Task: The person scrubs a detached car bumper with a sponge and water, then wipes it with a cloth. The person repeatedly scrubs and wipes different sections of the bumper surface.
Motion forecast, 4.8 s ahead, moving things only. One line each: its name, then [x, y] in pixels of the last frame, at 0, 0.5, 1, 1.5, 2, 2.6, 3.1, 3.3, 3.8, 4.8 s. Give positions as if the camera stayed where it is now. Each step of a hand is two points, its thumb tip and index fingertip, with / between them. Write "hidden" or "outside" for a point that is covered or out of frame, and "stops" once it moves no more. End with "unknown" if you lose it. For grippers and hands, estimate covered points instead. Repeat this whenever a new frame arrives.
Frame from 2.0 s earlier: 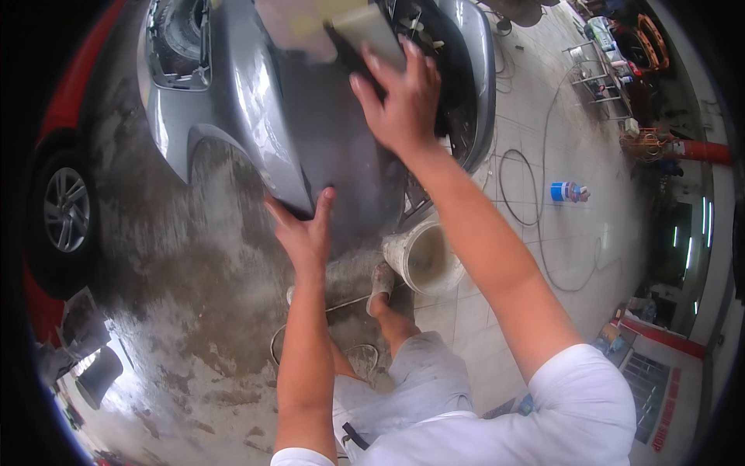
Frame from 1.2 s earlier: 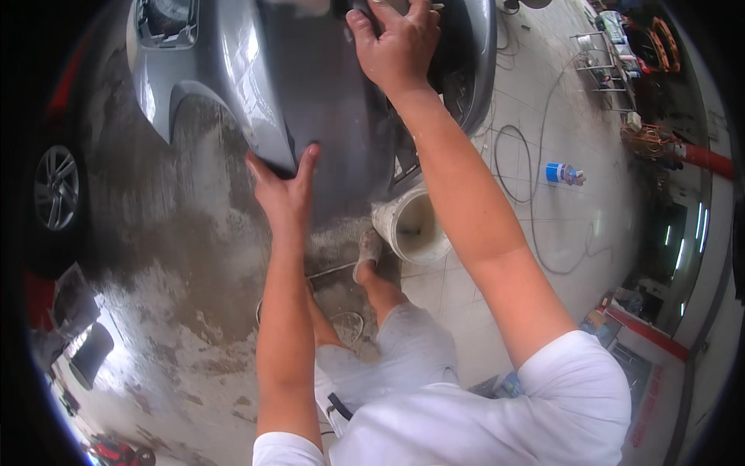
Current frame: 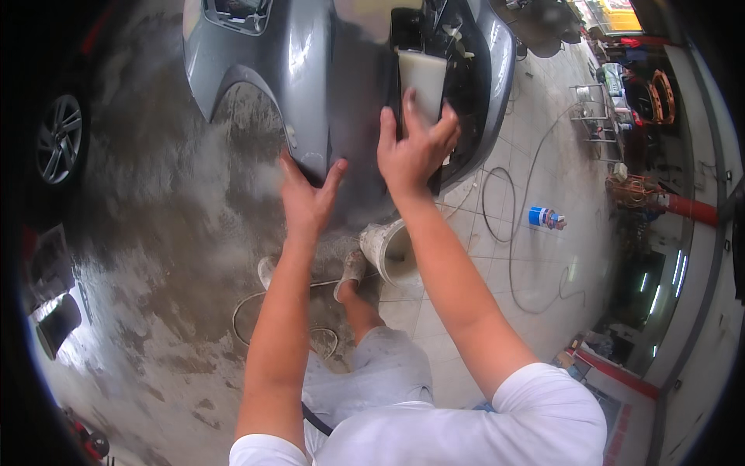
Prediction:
white sanding sponge block with black backing: [421, 89] [452, 51] [418, 105] [452, 42] [433, 44] [400, 143] [405, 40] [416, 196] [396, 214] [407, 186]
black cloth-like sandpaper sheet: [396, 84] [425, 42] [393, 99] [425, 35] [407, 38] [381, 142] [384, 33] [406, 186] [395, 203] [403, 169]
left hand: [346, 161]/[289, 143] [350, 168]/[307, 142] [328, 163]/[300, 141] [334, 161]/[309, 141] [316, 159]/[297, 140] [293, 150]/[251, 150] [317, 172]/[263, 149] [313, 183]/[283, 176] [286, 196]/[288, 192] [286, 189]/[289, 179]
right hand: [383, 115]/[406, 92] [417, 64]/[439, 51] [382, 130]/[400, 107] [422, 56]/[442, 42] [399, 64]/[420, 49] [368, 168]/[396, 151] [378, 68]/[402, 47] [385, 196]/[410, 194] [379, 185]/[395, 194] [381, 173]/[401, 180]

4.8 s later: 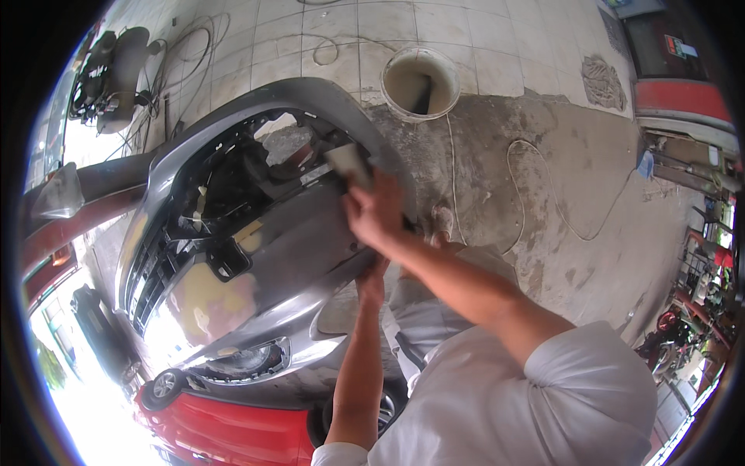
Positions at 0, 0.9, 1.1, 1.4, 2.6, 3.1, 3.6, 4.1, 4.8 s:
white sanding sponge block with black backing: [352, 169] [397, 130] [384, 119] [372, 165] [273, 219] [251, 246] [284, 225] [254, 259] [269, 246]
black cloth-like sandpaper sheet: [338, 179] [401, 134] [389, 125] [393, 171] [206, 312] stops
left hand: [380, 253]/[372, 243] [383, 250]/[390, 249] [383, 249]/[392, 254] [391, 176]/[360, 182] [210, 262]/[190, 283] [210, 264]/[190, 284] [210, 280]/[193, 287] stops
right hand: [347, 199]/[348, 178] [405, 86]/[362, 121] [380, 88]/[352, 117] [369, 149]/[331, 149] [313, 217]/[272, 213] [281, 247]/[247, 239] [316, 232]/[284, 221] [289, 255]/[259, 246] [301, 243]/[269, 237]

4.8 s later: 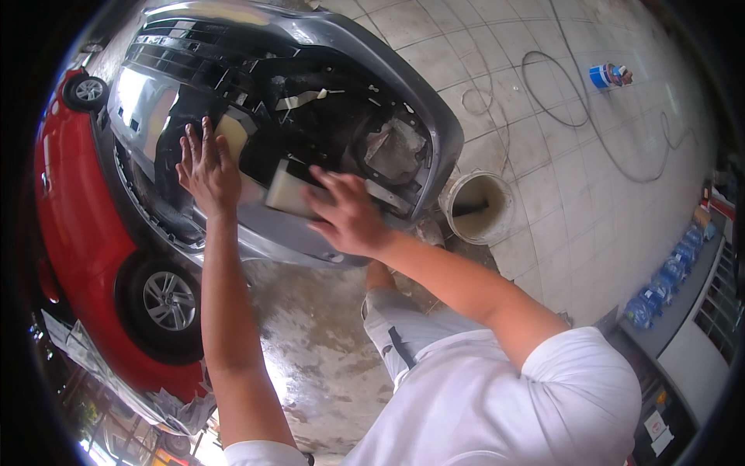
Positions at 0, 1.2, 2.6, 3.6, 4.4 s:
white sanding sponge block with black backing: [298, 192] [273, 182] [333, 208] [292, 188] [270, 181]
right hand: [316, 222]/[308, 191] [298, 218]/[289, 184] [325, 233]/[321, 204] [304, 221]/[298, 191] [292, 215]/[287, 181]

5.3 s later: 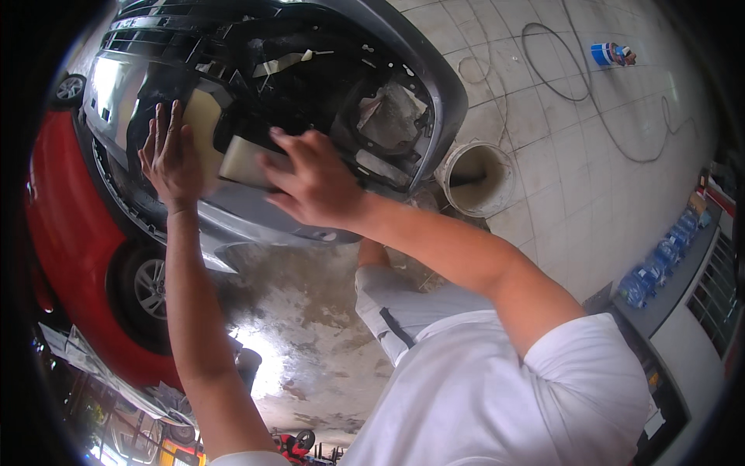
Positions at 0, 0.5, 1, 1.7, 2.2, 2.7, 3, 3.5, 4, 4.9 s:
white sanding sponge block with black backing: [253, 163] [298, 172] [241, 146] outside [214, 10] [225, 28] stops
black cloth-like sandpaper sheet: [160, 121] [159, 120] [155, 122] [166, 113] [170, 115] [177, 206] [409, 243] [340, 186] [303, 164] [341, 189]
left hand: [186, 127]/[180, 101] [186, 128]/[179, 103] [189, 125]/[180, 100] [200, 114]/[158, 112] [149, 153]/[128, 160] [266, 304]/[258, 301] [289, 311]/[273, 298] [208, 124]/[171, 114] [210, 126]/[170, 115] unknown
right hand: [288, 207]/[278, 173] [304, 204]/[295, 171] [278, 192]/[266, 156] [212, 22]/outside [212, 51]/[225, 14] [210, 46]/[144, 130] [427, 160]/[362, 121] [296, 213]/[301, 159] [268, 196]/[277, 140] [296, 217]/[304, 160]

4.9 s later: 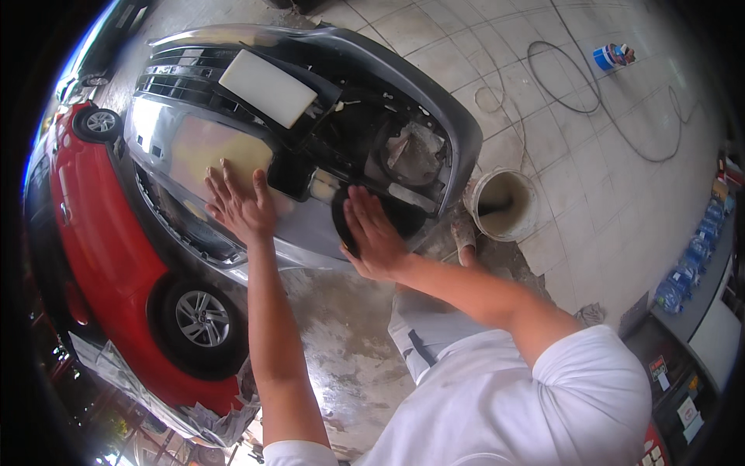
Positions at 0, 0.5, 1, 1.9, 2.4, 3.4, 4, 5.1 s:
black cloth-like sandpaper sheet: [375, 220] [345, 207] [407, 228] [479, 225] [489, 219] [417, 159] [495, 151] [606, 199]
right hand: [338, 245]/[342, 197] [316, 239]/[322, 189] [390, 255]/[395, 213] [472, 218]/[471, 212] [486, 199]/[481, 203] [389, 125]/[399, 112] [487, 111]/[483, 102] [619, 166]/[609, 149]

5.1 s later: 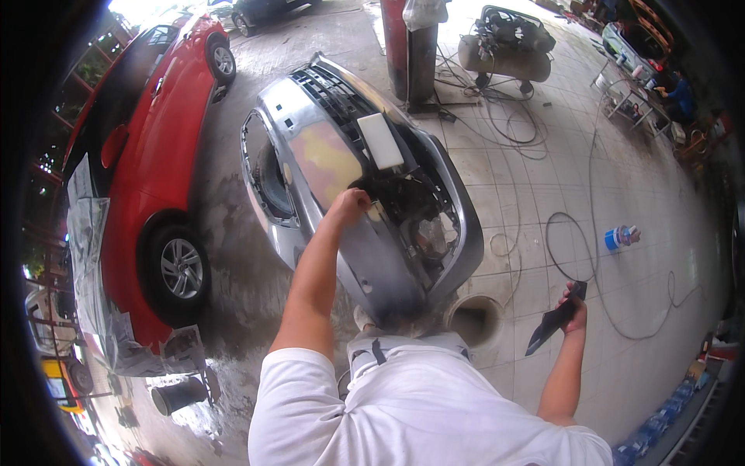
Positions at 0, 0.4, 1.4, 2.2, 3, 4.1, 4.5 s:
black cloth-like sandpaper sheet: [555, 318] [549, 322] [412, 266] [420, 254] [421, 260] [421, 244] [423, 248]
left hand: [365, 207]/[367, 205] [359, 208]/[361, 207] [400, 251]/[409, 246] [329, 163]/[320, 148] stops
right hand: [572, 293]/[568, 281] [568, 295]/[562, 284] [404, 254]/[414, 227] [389, 227]/[390, 219] [391, 239]/[390, 224] [390, 224]/[386, 214] [390, 225]/[387, 215]

